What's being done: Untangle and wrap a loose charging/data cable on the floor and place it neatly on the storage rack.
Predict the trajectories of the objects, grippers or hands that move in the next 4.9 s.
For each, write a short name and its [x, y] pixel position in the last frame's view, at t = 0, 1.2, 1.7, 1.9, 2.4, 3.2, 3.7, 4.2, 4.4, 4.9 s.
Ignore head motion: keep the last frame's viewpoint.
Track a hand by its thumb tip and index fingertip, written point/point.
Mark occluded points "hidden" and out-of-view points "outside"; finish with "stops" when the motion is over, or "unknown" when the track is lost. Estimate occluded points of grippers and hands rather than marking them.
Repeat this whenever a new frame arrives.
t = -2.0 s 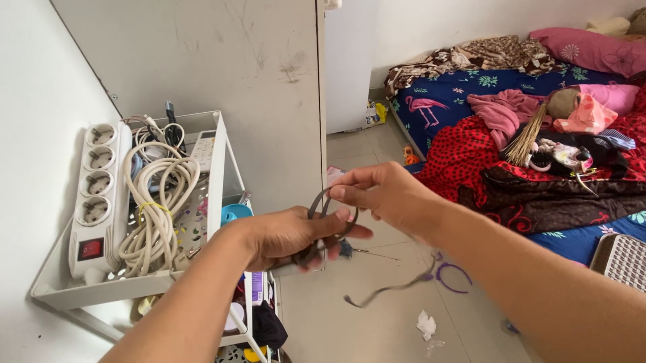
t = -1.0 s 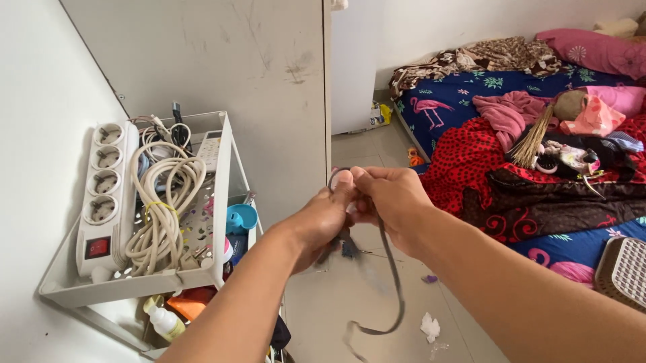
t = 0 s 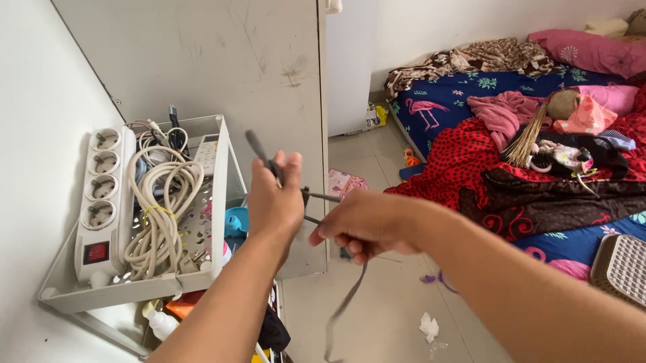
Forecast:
dark gray USB cable: [303, 200] [325, 206] [295, 167] [296, 188] [319, 225] [292, 185] [319, 243] [336, 220] [343, 210] [340, 213]
left hand: [295, 155]/[281, 164] [304, 152]/[354, 202] [289, 124]/[302, 131] [320, 174]/[317, 175] [329, 163]/[359, 214] [313, 178]/[299, 185] [328, 184]/[353, 238] [356, 176]/[343, 206] [350, 153]/[341, 189] [338, 169]/[344, 208]
right hand: [318, 237]/[319, 247] [351, 170]/[343, 186] [340, 214]/[322, 228] [333, 240]/[329, 253] [346, 179]/[356, 195] [345, 233]/[331, 233] [344, 189]/[334, 197] [341, 176]/[361, 184] [344, 159]/[339, 177] [342, 198]/[345, 204]

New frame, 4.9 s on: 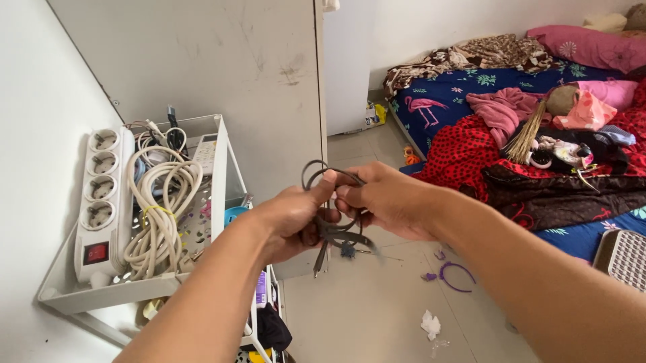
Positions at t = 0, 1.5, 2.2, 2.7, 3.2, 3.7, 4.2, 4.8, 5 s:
dark gray USB cable: [335, 214] [347, 199] [345, 200] [326, 194] [316, 191] [321, 190] [332, 187] [323, 181] [329, 184]
left hand: [333, 170]/[339, 208] [320, 178]/[345, 186] [339, 191]/[336, 181] [308, 156]/[317, 169] [297, 175]/[294, 169] [309, 173]/[312, 176] [322, 162]/[341, 168] [313, 162]/[322, 167] [325, 172]/[327, 169]
right hand: [337, 198]/[340, 205] [344, 171]/[334, 187] [340, 168]/[352, 171] [345, 207]/[348, 185] [363, 190]/[354, 193] [347, 190]/[342, 189] [340, 193]/[345, 193] [328, 148]/[333, 181] [338, 171]/[338, 180]

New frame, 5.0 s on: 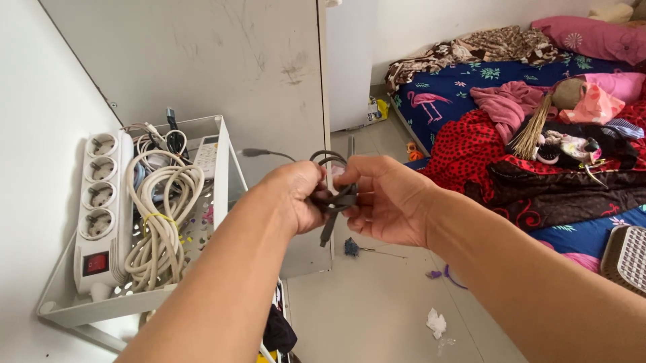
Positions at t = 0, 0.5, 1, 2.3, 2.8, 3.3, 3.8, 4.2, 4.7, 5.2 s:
dark gray USB cable: [332, 189] [334, 180] [330, 190] [316, 188] [299, 175] [283, 173] [299, 161] [319, 142] [348, 162] [336, 185]
left hand: [327, 175]/[329, 172] [327, 152]/[338, 168] [336, 175]/[335, 183] [327, 178]/[318, 190] [306, 156]/[282, 172] [283, 152]/[262, 175] [283, 137]/[294, 145] [317, 139]/[286, 182] [364, 183]/[348, 162] [336, 176]/[333, 178]
right hand: [342, 175]/[342, 185] [349, 174]/[365, 144] [339, 186]/[349, 167] [323, 184]/[348, 211] [326, 182]/[330, 187] [330, 188]/[334, 192] [332, 163]/[327, 168] [348, 143]/[347, 149] [367, 157]/[368, 158] [349, 166]/[348, 173]

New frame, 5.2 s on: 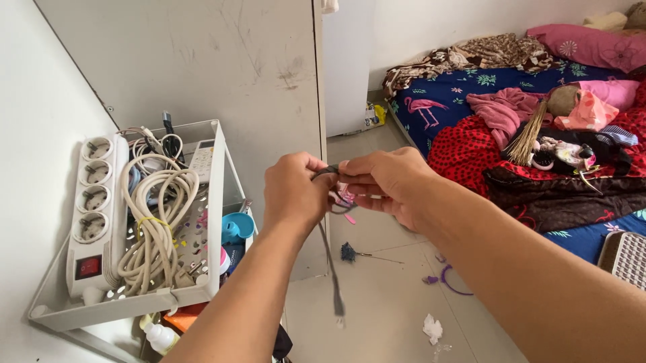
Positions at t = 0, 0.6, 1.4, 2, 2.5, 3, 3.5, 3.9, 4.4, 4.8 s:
dark gray USB cable: [333, 184] [338, 198] [339, 195] [336, 201] [341, 198] [344, 192] [345, 188] [344, 198] [347, 192] [338, 180]
left hand: [333, 175]/[330, 176] [322, 186]/[329, 193] [340, 189]/[334, 197] [327, 163]/[329, 198] [347, 185]/[335, 203] [337, 182]/[334, 204] [347, 190]/[347, 214] [338, 186]/[351, 210] [339, 183]/[347, 201] [329, 183]/[334, 193]
right hand: [345, 164]/[344, 171] [346, 168]/[345, 178] [348, 166]/[352, 180] [350, 166]/[353, 181] [355, 161]/[353, 175] [349, 165]/[356, 175] [351, 179]/[348, 189] [349, 183]/[355, 188] [353, 181]/[357, 189] [342, 178]/[352, 180]

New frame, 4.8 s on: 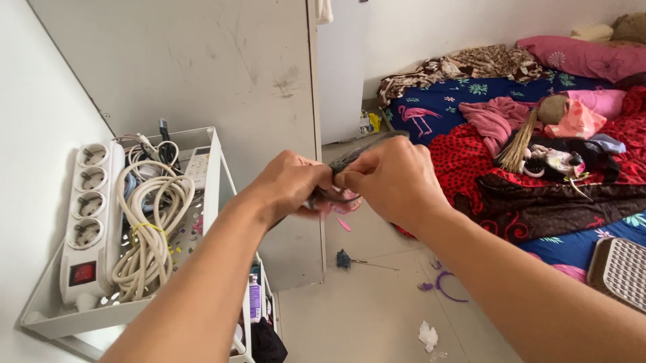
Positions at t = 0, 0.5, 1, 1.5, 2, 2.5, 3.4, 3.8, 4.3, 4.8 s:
dark gray USB cable: [338, 182] [345, 183] [336, 180] [339, 180] [342, 178] [347, 170] [339, 177] [335, 163] [339, 168] [338, 171]
left hand: [330, 184]/[335, 194] [346, 174]/[351, 186] [319, 162]/[326, 188] [323, 164]/[326, 190] [322, 159]/[335, 188] [333, 156]/[338, 173] [334, 177]/[329, 188] [318, 173]/[327, 178] [323, 169]/[325, 176] [338, 177]/[328, 189]
right hand: [343, 179]/[352, 181] [343, 175]/[356, 174] [332, 188]/[340, 188] [341, 189]/[353, 197] [344, 187]/[360, 196] [343, 182]/[366, 183] [338, 185]/[356, 187] [333, 177]/[346, 177] [342, 178]/[345, 187] [338, 194]/[353, 192]

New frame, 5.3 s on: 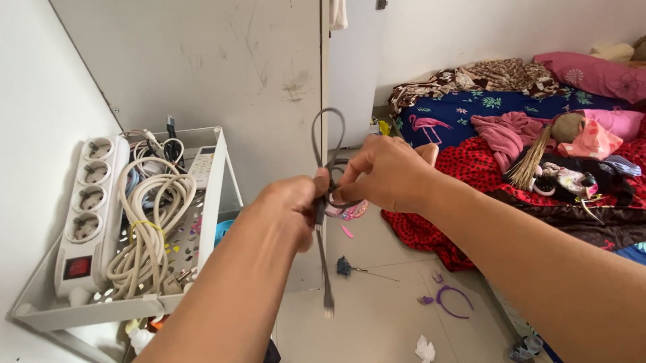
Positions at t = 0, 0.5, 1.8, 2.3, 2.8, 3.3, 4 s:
dark gray USB cable: [329, 182] [331, 179] [310, 164] [316, 159] [313, 155] [315, 157] [317, 150]
left hand: [327, 170]/[322, 190] [334, 158]/[323, 186] [304, 162]/[304, 159] [312, 161]/[314, 167] [310, 158]/[314, 170] [307, 171]/[306, 181] [309, 167]/[315, 179]
right hand: [336, 206]/[353, 197] [343, 176]/[342, 169] [337, 179]/[333, 174] [332, 163]/[334, 163] [332, 166]/[325, 159] [335, 168]/[327, 166] [332, 156]/[344, 164]

